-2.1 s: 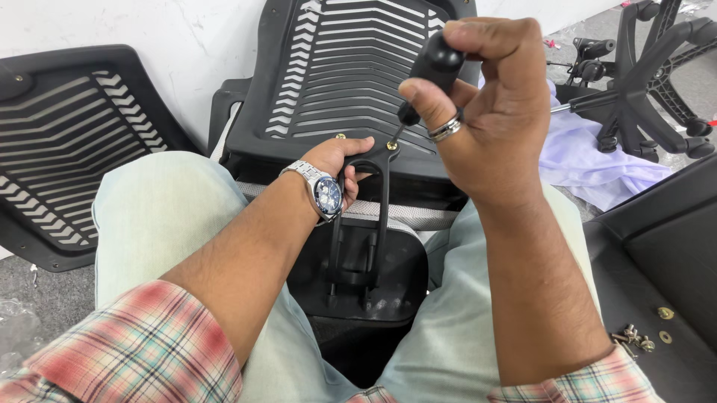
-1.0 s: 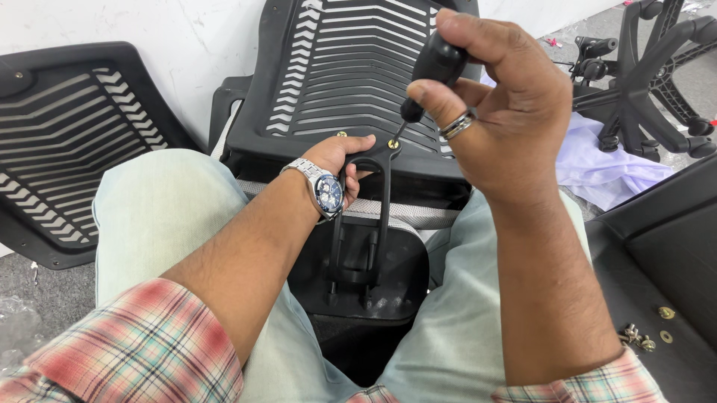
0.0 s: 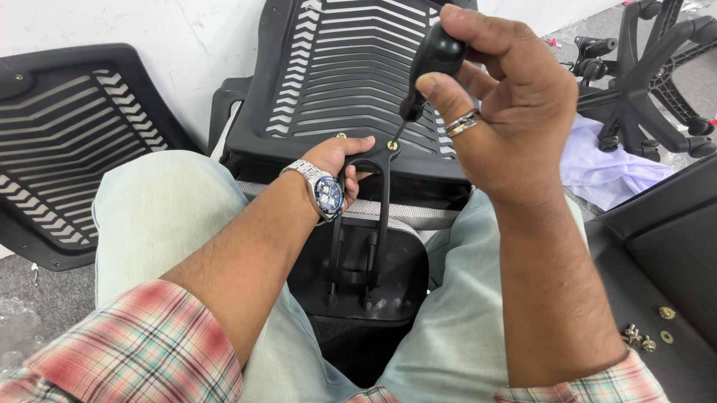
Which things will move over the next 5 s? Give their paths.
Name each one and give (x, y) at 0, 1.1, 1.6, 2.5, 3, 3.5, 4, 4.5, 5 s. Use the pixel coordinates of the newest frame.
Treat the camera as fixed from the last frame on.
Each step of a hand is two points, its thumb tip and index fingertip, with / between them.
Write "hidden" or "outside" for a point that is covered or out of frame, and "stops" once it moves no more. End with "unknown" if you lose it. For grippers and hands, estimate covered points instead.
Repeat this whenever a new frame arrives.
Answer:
black-handled screwdriver: (428, 76) (425, 87) (431, 90) (430, 88) (419, 88) (423, 89) (429, 85) (431, 82) (434, 80)
right hand: (422, 82)/(450, 36) (403, 99)/(453, 62) (432, 89)/(458, 53) (410, 98)/(464, 62) (400, 101)/(451, 66) (403, 104)/(467, 65) (418, 88)/(473, 61) (408, 80)/(469, 58) (441, 80)/(457, 28)

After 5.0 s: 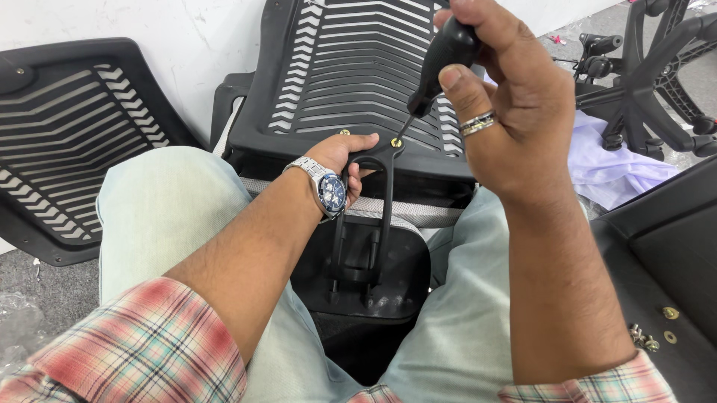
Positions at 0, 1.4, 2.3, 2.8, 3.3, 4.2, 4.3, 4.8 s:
black-handled screwdriver: (437, 74) (446, 78) (446, 78) (444, 76) (450, 76) (438, 67) (439, 69) (454, 73)
right hand: (444, 73)/(461, 20) (430, 59)/(483, 30) (431, 66)/(489, 38) (469, 48)/(494, 31) (461, 40)/(515, 43) (432, 55)/(467, 0) (430, 58)/(469, 12) (451, 45)/(481, 4)

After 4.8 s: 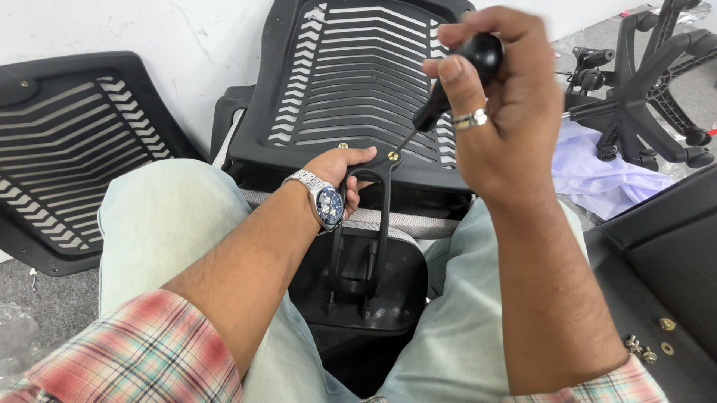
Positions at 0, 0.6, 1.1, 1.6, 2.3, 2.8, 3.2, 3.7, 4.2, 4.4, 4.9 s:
right hand: (445, 63)/(474, 25) (412, 86)/(466, 46) (476, 79)/(504, 11) (429, 80)/(479, 38) (422, 75)/(458, 49) (437, 61)/(482, 47) (456, 79)/(475, 16) (423, 68)/(462, 36) (428, 70)/(481, 57) (441, 61)/(468, 24) (422, 83)/(468, 52)

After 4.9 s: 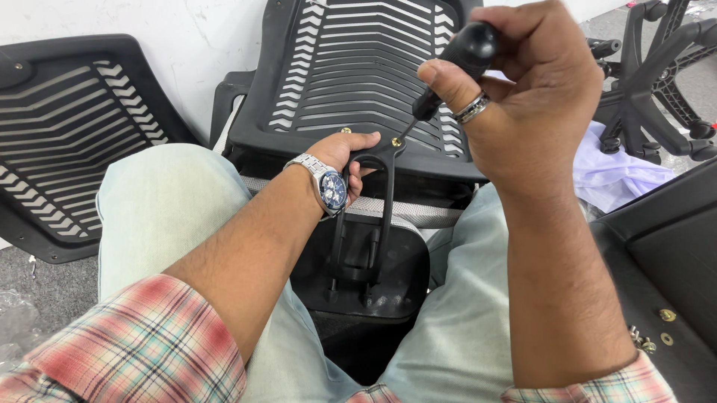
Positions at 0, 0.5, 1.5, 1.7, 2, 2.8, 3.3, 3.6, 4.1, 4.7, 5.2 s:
black-handled screwdriver: (448, 77) (449, 82) (426, 68) (411, 73) (412, 75) (408, 78) (403, 79) (399, 77) (381, 64) (374, 69) (376, 73)
right hand: (429, 66)/(477, 32) (427, 89)/outside (444, 75)/(474, 23) (424, 84)/(444, 29) (424, 89)/(432, 38) (386, 78)/(445, 46) (385, 76)/(439, 45) (373, 73)/(427, 42) (394, 39)/(391, 3) (352, 64)/(386, 19) (360, 73)/(366, 14)

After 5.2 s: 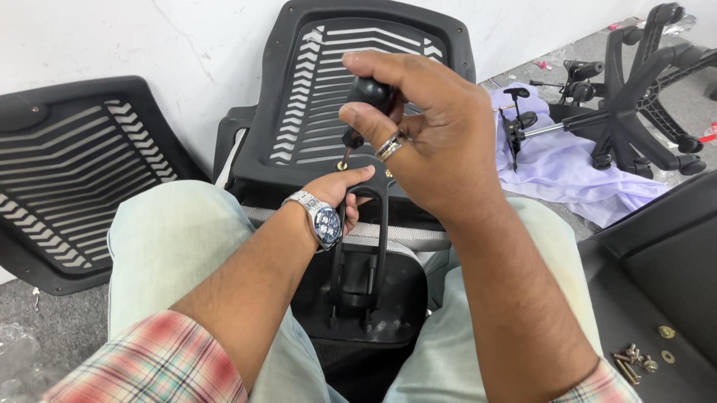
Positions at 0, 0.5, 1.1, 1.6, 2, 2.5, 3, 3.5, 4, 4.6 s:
black-handled screwdriver: (363, 112) (360, 103) (367, 98) (365, 101) (364, 98) (374, 89) (381, 89) (380, 87) (373, 87) (374, 84)
left hand: (371, 168)/(362, 183) (373, 171)/(366, 186) (374, 173)/(362, 191) (375, 175)/(370, 190) (376, 174)/(368, 191) (378, 174)/(366, 192) (378, 176)/(371, 192) (379, 174)/(370, 193) (378, 175)/(370, 193) (382, 175)/(376, 191)
right hand: (348, 112)/(352, 62) (351, 100)/(359, 52) (379, 95)/(364, 39) (354, 102)/(368, 62) (362, 94)/(355, 37) (387, 83)/(376, 28) (392, 79)/(386, 27) (390, 80)/(384, 21) stops

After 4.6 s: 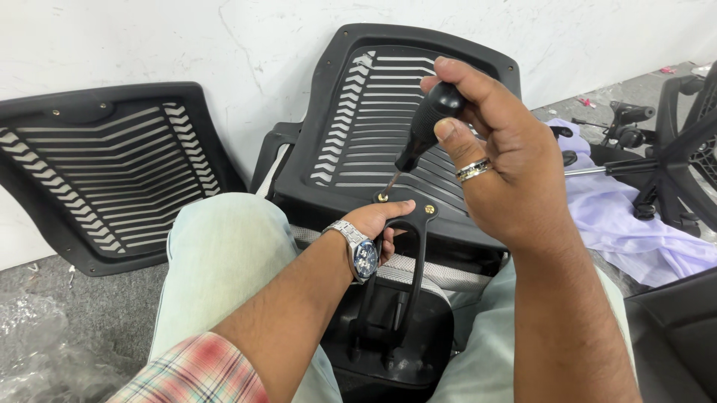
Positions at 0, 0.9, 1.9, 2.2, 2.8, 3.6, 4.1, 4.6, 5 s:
black-handled screwdriver: (426, 128) (420, 123) (408, 123) (406, 123) (398, 130) (400, 132) (402, 132) (399, 133) (406, 135)
right hand: (438, 126)/(441, 68) (428, 127)/(428, 64) (395, 118)/(423, 75) (390, 118)/(400, 61) (388, 134)/(390, 80) (405, 135)/(404, 91) (388, 140)/(412, 99) (395, 136)/(393, 89) (376, 138)/(407, 99)

